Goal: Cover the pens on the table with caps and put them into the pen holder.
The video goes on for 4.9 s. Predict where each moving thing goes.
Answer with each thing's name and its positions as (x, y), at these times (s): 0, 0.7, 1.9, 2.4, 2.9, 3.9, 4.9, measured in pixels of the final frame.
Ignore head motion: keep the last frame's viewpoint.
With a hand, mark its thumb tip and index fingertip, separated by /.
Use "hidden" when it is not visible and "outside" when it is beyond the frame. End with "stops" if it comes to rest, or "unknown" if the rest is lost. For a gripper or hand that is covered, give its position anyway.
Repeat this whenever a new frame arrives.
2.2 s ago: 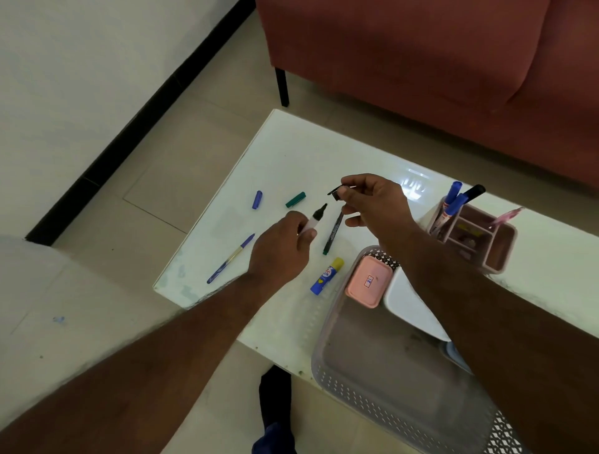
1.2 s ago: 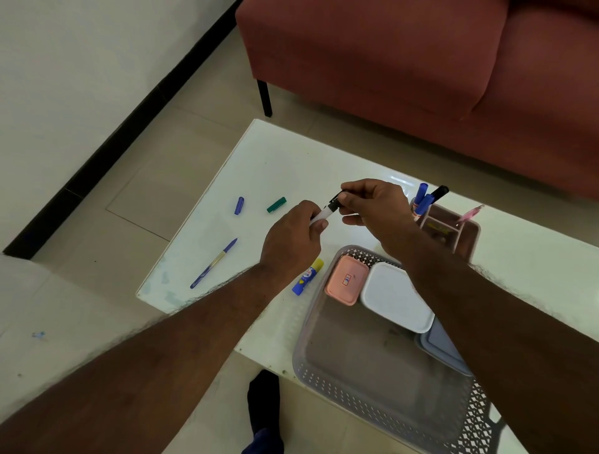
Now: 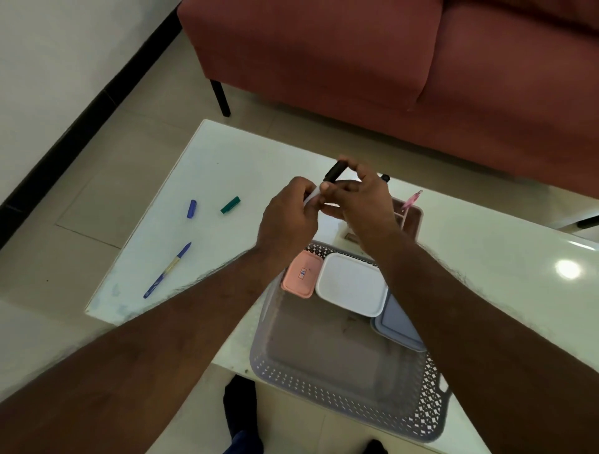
white marker with black tip: (314, 195) (369, 207) (363, 212) stops
black marker cap: (335, 171) (393, 187) (371, 198) stops
dark green pen: (270, 228) (270, 228) (270, 228) (264, 229) (261, 206) (305, 207) (314, 221)
green pen cap: (230, 204) (230, 204) (230, 204) (230, 204) (236, 203) (265, 188) (301, 210)
left hand: (323, 194)/(313, 195) (348, 221)/(340, 213) (239, 218)/(232, 217) (217, 209)/(209, 203) (235, 202)/(227, 198) (268, 194)/(265, 189) (295, 201)/(300, 197)
right hand: (326, 187)/(334, 165) (387, 194)/(394, 182) (276, 213)/(280, 210) (265, 230)/(265, 223) (260, 206)/(267, 194) (308, 205)/(302, 203) (314, 219)/(319, 212)

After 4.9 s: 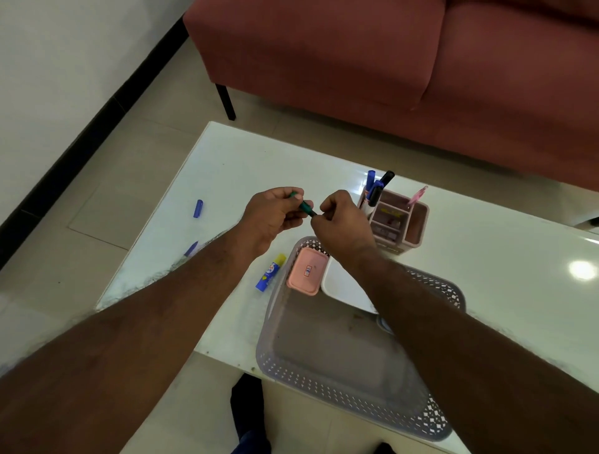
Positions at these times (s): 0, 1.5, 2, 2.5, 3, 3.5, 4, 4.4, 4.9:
dark green pen: (317, 218) (416, 190) (409, 196) (402, 202) stops
green pen cap: (305, 208) (434, 173) (419, 186) (412, 191) stops
blue and cream pen: (183, 258) (183, 258) (183, 258) (183, 258) (183, 258) (183, 258) (213, 273) (233, 247) (292, 215)
blue pen cap: (198, 209) (198, 209) (198, 209) (198, 209) (198, 209) (198, 209) (201, 203) (215, 193) (271, 187)
left hand: (299, 198)/(304, 194) (282, 206)/(276, 212) (279, 206)/(272, 212) (261, 212)/(255, 217) (181, 215)/(176, 213) (191, 209)/(179, 205) (205, 202)/(195, 203) (215, 189)/(215, 184) (265, 179)/(269, 182)
right hand: (318, 215)/(323, 208) (424, 182)/(431, 178) (416, 193)/(419, 190) (372, 205)/(367, 208) (232, 228)/(238, 218) (161, 279)/(172, 259) (203, 265)/(210, 252) (231, 241)/(234, 232) (289, 214)/(289, 200)

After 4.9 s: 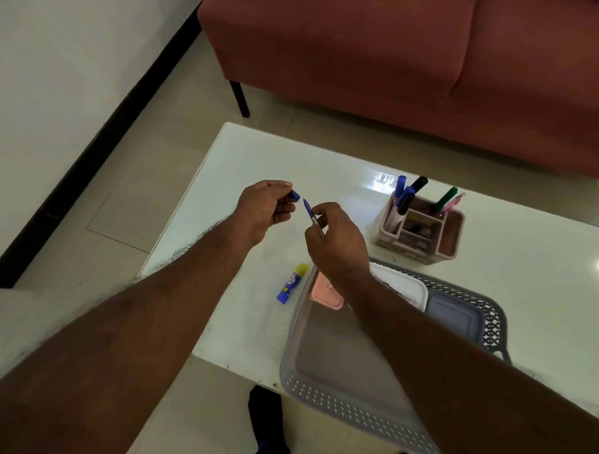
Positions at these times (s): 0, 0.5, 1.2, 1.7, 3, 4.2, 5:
blue and cream pen: (316, 226) (348, 231) (365, 226) (450, 193) (435, 214) stops
blue pen cap: (293, 195) (324, 200) (359, 210) (467, 169) (448, 214) stops
blue glue stick with yellow cap: (292, 283) (292, 283) (292, 283) (292, 283) (292, 283) (271, 255) (453, 208)
left hand: (287, 186)/(291, 189) (320, 190)/(322, 194) (359, 202)/(361, 198) (352, 194)/(345, 208) (268, 238)/(267, 242) (249, 238)/(244, 243) (347, 236)/(326, 205)
right hand: (314, 226)/(313, 210) (352, 234)/(348, 220) (370, 223)/(368, 225) (458, 188)/(452, 190) (287, 276)/(299, 258) (281, 256)/(285, 244) (454, 202)/(457, 203)

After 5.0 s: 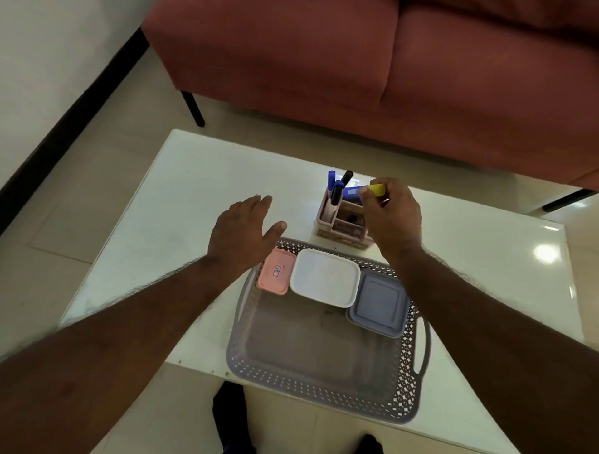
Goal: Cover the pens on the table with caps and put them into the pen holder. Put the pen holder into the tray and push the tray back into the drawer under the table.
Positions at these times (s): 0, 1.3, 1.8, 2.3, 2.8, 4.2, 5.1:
blue glue stick with yellow cap: (364, 192) (348, 210) (289, 339) stops
pink pen holder: (349, 219) (349, 219) (349, 219) (355, 219) (362, 215) (294, 344) (292, 341)
left hand: (282, 224)/(265, 199) (306, 226)/(290, 199) (315, 213)/(305, 194) (321, 208)/(324, 209) (323, 206)/(323, 209) (252, 341)/(254, 335) (246, 284)/(237, 277)
right hand: (367, 188)/(371, 189) (359, 209)/(351, 195) (395, 215)/(404, 210) (381, 229)/(379, 228) (397, 228)/(388, 228) (329, 354)/(325, 350) (418, 340)/(434, 338)

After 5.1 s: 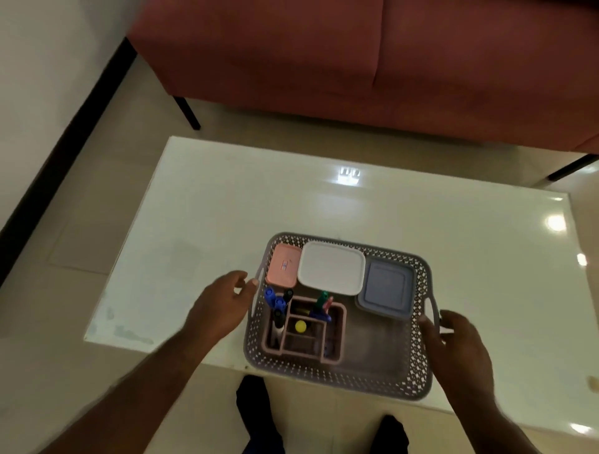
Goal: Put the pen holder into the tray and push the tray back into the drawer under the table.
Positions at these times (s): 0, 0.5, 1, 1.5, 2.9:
grey perforated plastic tray: (341, 315) (341, 313) (339, 315) (284, 357) (202, 441)
left hand: (255, 279)/(246, 273) (259, 271)/(258, 282) (240, 299)/(251, 296) (171, 322)/(186, 320) (129, 440)/(144, 428)
right hand: (423, 318)/(439, 315) (432, 306)/(428, 296) (437, 304)/(427, 309) (399, 342)/(391, 349) (277, 437)/(275, 431)

